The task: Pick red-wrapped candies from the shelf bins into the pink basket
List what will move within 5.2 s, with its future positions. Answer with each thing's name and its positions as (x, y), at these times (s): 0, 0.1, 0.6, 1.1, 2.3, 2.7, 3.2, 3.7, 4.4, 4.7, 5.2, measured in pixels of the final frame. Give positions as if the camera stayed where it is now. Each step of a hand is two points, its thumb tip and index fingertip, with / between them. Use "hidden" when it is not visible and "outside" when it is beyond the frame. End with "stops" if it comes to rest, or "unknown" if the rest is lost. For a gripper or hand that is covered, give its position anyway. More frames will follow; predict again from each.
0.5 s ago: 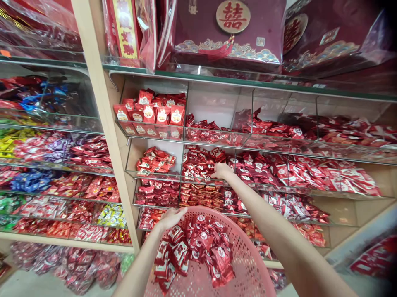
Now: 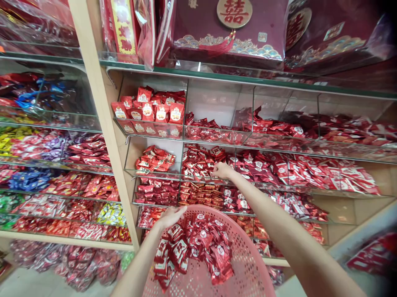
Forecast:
pink perforated plastic basket: (207, 259) (207, 260) (205, 267) (206, 268) hidden (208, 260) (208, 260) (207, 261) (206, 264) (206, 266) (205, 268)
red and white candy packet: (215, 168) (216, 169) (196, 203) hidden (180, 246) stops
red and white candy packet: hidden hidden hidden hidden hidden hidden hidden (225, 163) (194, 209) (184, 221) (187, 224)
right hand: (214, 174)/(215, 174) (215, 173)/(215, 174) (200, 199)/(198, 201) unknown

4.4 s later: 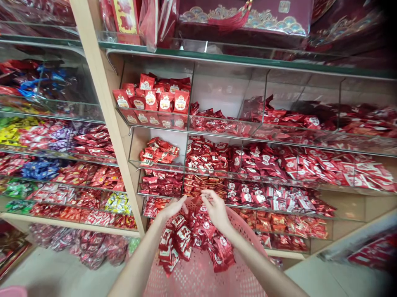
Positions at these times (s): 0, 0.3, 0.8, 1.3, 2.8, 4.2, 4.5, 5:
red and white candy packet: (198, 200) (187, 212) (190, 215) (188, 230) (183, 234) (183, 234) (183, 234) hidden
red and white candy packet: hidden hidden hidden hidden hidden (220, 164) (212, 160) (184, 229)
right hand: (203, 198)/(200, 194) (192, 221)/(185, 216) (189, 217)/(196, 209) (190, 225)/(193, 222) (189, 203)/(186, 205) (223, 162)/(221, 164) (217, 158)/(219, 160) (187, 222)/(190, 224)

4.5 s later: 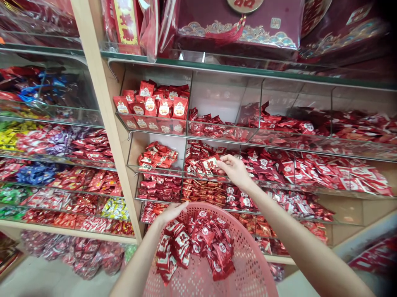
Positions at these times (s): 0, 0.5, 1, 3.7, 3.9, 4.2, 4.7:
pink perforated plastic basket: (209, 257) (208, 264) (208, 263) (208, 266) stops
red and white candy packet: (211, 164) (182, 235) stops
red and white candy packet: hidden hidden hidden (199, 195) (198, 223) (195, 276) (194, 269)
right hand: (216, 162)/(218, 164) (186, 228)/(189, 229) (188, 230)/(189, 233) (196, 202)/(199, 201) unknown

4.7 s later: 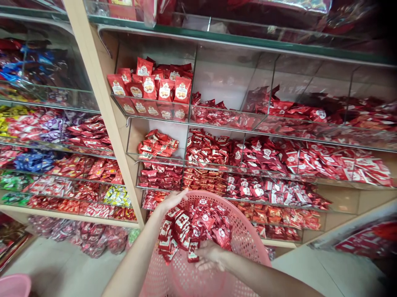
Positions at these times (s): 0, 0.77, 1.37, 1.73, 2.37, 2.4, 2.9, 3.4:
pink perforated plastic basket: (207, 249) (209, 244) (209, 238) (209, 238) (209, 238) (209, 238) (209, 239) (208, 246)
red and white candy packet: hidden hidden hidden hidden (215, 154) (215, 154) (215, 154) (196, 218)
right hand: (193, 252)/(195, 251) (204, 174)/(207, 181) (214, 161)/(217, 155) (216, 161)/(217, 157) (217, 161)/(217, 157) (217, 161)/(217, 157) (217, 150)/(220, 156) (198, 209)/(199, 213)

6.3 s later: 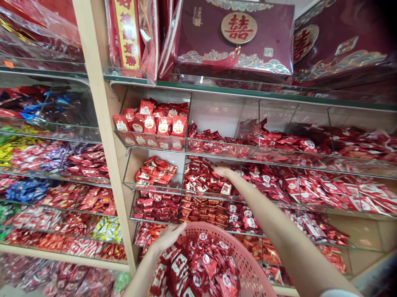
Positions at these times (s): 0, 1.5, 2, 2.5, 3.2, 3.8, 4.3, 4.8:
pink perforated plastic basket: (208, 270) (207, 265) (206, 262) (206, 263) (208, 272) (213, 282) outside outside
red and white candy packet: hidden hidden hidden hidden (191, 180) (192, 184) (191, 185) (187, 256)
right hand: (211, 164)/(214, 166) (207, 161)/(206, 164) (195, 154)/(195, 156) unknown

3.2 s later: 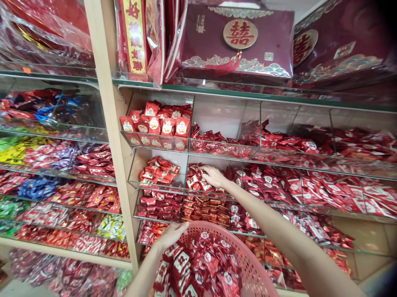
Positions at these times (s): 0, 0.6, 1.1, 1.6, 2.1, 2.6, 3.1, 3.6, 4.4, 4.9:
pink perforated plastic basket: (210, 270) (214, 279) (214, 295) outside outside stops
red and white candy packet: (193, 180) (194, 184) (193, 184) (189, 253) outside outside outside outside outside outside
right hand: (203, 173)/(198, 168) (194, 186)/(195, 183) (191, 183)/(193, 186) (189, 242)/(191, 250) outside/(187, 296) outside outside outside outside outside

